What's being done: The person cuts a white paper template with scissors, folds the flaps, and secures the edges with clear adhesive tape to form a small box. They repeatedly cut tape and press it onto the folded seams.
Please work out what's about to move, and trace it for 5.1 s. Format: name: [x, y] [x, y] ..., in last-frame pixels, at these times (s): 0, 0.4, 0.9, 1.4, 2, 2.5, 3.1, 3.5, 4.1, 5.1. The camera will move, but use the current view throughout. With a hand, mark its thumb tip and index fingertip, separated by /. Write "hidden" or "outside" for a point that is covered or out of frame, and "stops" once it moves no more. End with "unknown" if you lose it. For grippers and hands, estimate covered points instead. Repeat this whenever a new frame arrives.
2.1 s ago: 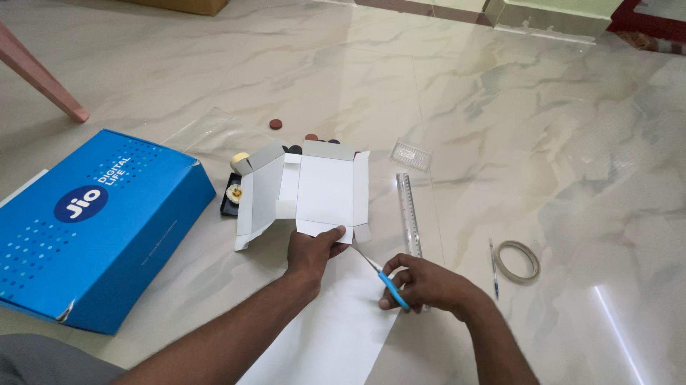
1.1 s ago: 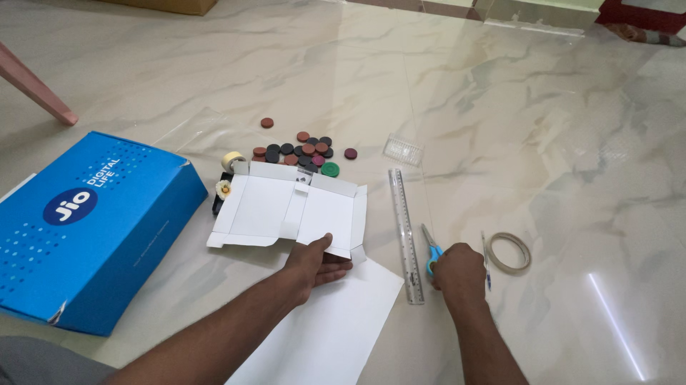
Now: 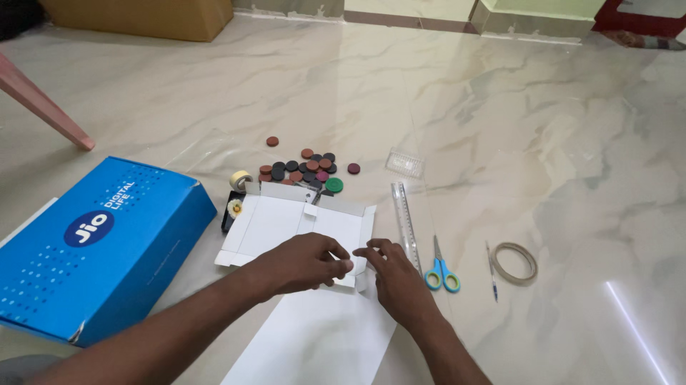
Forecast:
white paper box template: [298, 228] [300, 227] [298, 228] [299, 230] [305, 235] [306, 234] [312, 248] [327, 273] [336, 272] [335, 273]
left hand: [347, 265]/[341, 265] [324, 273]/[331, 244] [315, 286]/[323, 269] [319, 273]/[324, 275] [317, 276]/[326, 272] [307, 286]/[328, 266] [302, 273]/[312, 264] [294, 256]/[303, 246] [326, 296]/[326, 256] [290, 286]/[326, 254]
right hand: [384, 276]/[358, 254] [369, 274]/[355, 259] [344, 293]/[345, 272] [353, 283]/[351, 278] [347, 291]/[348, 284] [349, 297]/[346, 282] [360, 300]/[356, 292] [408, 272]/[394, 267] [356, 296]/[351, 293] [368, 282]/[368, 274]

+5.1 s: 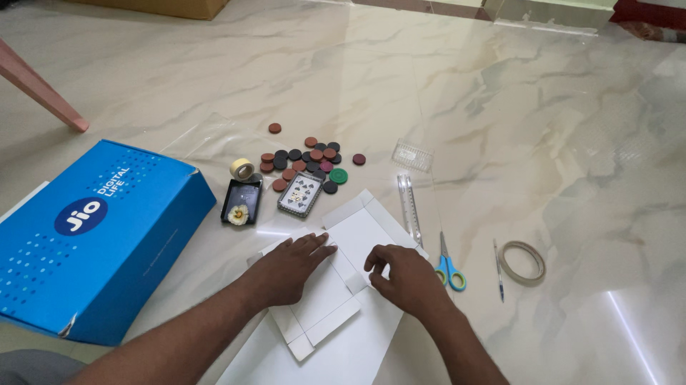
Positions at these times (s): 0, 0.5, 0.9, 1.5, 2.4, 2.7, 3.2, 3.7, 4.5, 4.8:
white paper box template: [339, 267] [338, 267] [341, 266] [351, 264] [356, 263] [355, 258] [354, 264] [362, 269] stops
left hand: [291, 279]/[330, 248] [291, 241]/[300, 220] [302, 241]/[304, 227] [307, 246]/[313, 242] [323, 268]/[310, 272] [310, 266]/[305, 267] [304, 275]/[314, 282] [308, 297]/[348, 310] [341, 358]/[363, 328] [312, 333]/[336, 304]
right hand: [373, 279]/[373, 270] [357, 299]/[372, 298] [378, 288]/[380, 278] [389, 275]/[390, 265] [392, 267]/[402, 261] [398, 281]/[404, 277] [396, 338]/[392, 328] [395, 349]/[387, 340] [397, 351]/[391, 329] [391, 346]/[393, 325]

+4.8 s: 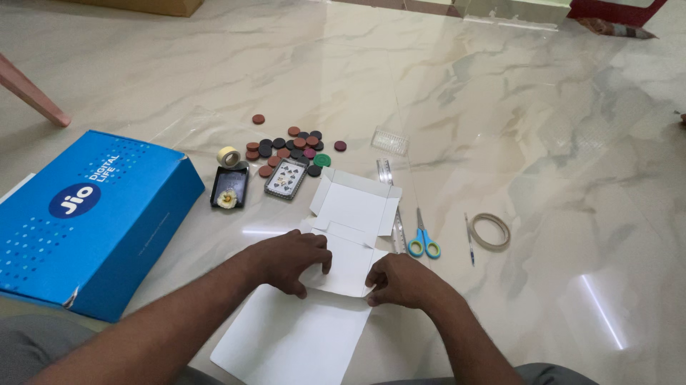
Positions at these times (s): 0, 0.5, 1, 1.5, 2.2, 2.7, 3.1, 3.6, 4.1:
white paper box template: [347, 236] [345, 232] [345, 232] [344, 233] [345, 232] [345, 232] [346, 231] [346, 226] [339, 216]
left hand: [300, 298]/[322, 272] [280, 267]/[299, 264] [287, 259]/[293, 257] [278, 258]/[292, 249] [296, 251]/[298, 250] [298, 260]/[292, 254] [320, 253]/[311, 246] [361, 292]/[341, 277] [335, 266]/[326, 266]
right hand: [373, 306]/[374, 288] [373, 302]/[372, 283] [365, 302]/[372, 283] [366, 298]/[371, 283] [376, 291]/[372, 283] [374, 286]/[365, 285] [372, 282]/[365, 280] [365, 278]/[365, 273] [384, 259]/[369, 238]

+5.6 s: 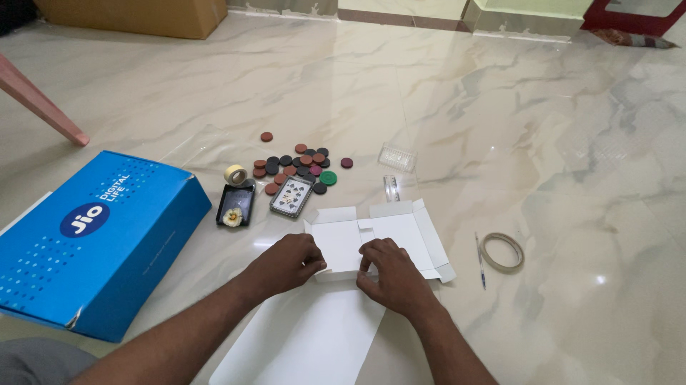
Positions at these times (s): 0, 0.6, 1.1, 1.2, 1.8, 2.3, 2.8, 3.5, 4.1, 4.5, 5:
white paper box template: [371, 241] [374, 245] [376, 244] [376, 243] [378, 245] [380, 246] stops
left hand: [324, 265]/[318, 267] [316, 277]/[315, 274] [312, 272]/[314, 270] [314, 271]/[315, 271] [321, 272]/[321, 260] [327, 284]/[327, 268] [319, 290]/[320, 276] [317, 283]/[318, 281] [312, 271]/[314, 271] [317, 276]/[315, 274] [318, 279]/[317, 273]
right hand: [362, 278]/[366, 272] [359, 280]/[363, 274] [357, 280]/[358, 271] [353, 280]/[353, 266] [343, 282]/[341, 269] [341, 285]/[340, 282] [341, 285]/[340, 279] [339, 289]/[340, 284] [342, 280]/[340, 270] stops

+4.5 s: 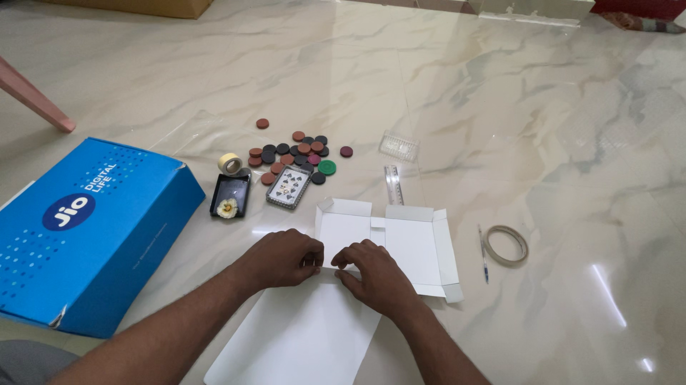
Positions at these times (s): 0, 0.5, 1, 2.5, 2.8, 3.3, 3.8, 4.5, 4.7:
white paper box template: [382, 244] [381, 243] [381, 241] [376, 239] [376, 236] [379, 238] [367, 216] stops
large thin roll of clear tape: [505, 245] [505, 245] [505, 245] [505, 245] [505, 245] [505, 245] [473, 229] [452, 230] [439, 205]
left hand: [314, 271]/[311, 268] [314, 274]/[314, 268] [317, 277]/[313, 267] [311, 255]/[308, 254] [312, 258]/[309, 256] [311, 258]/[312, 252] [301, 249]/[293, 241] [286, 249]/[295, 233] [287, 237]/[293, 227]
right hand: [338, 276]/[338, 268] [338, 279]/[337, 267] [337, 282]/[337, 268] [360, 265]/[357, 256] [357, 265]/[354, 254] [413, 217]/[413, 207] [468, 236]/[470, 225] [450, 243]/[447, 237] [440, 214]/[442, 209]

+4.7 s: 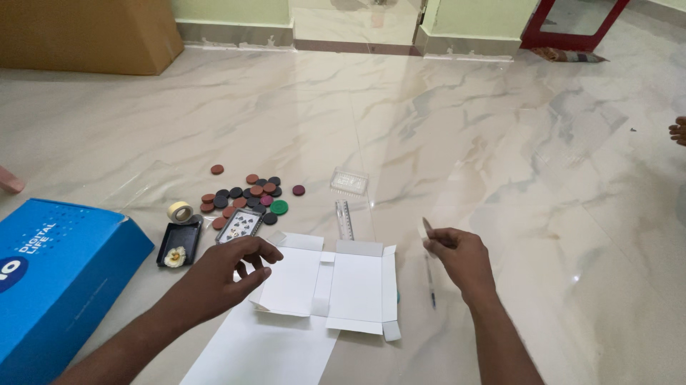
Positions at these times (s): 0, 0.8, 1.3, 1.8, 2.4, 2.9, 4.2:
large thin roll of clear tape: [428, 234] [340, 241] [343, 238] [337, 243] [341, 240] [338, 246] [336, 245]
left hand: [270, 272]/[277, 260] [354, 273]/[354, 213] [339, 217]/[333, 228] [326, 221]/[321, 233] [328, 240]/[324, 240] [325, 258]/[319, 243] [321, 247]/[312, 249]
right hand: [428, 243]/[431, 237] [357, 233]/[346, 235] [342, 261]/[333, 251] [347, 255]/[337, 244] [343, 257]/[340, 242] [337, 263]/[334, 247] [333, 268]/[333, 252]

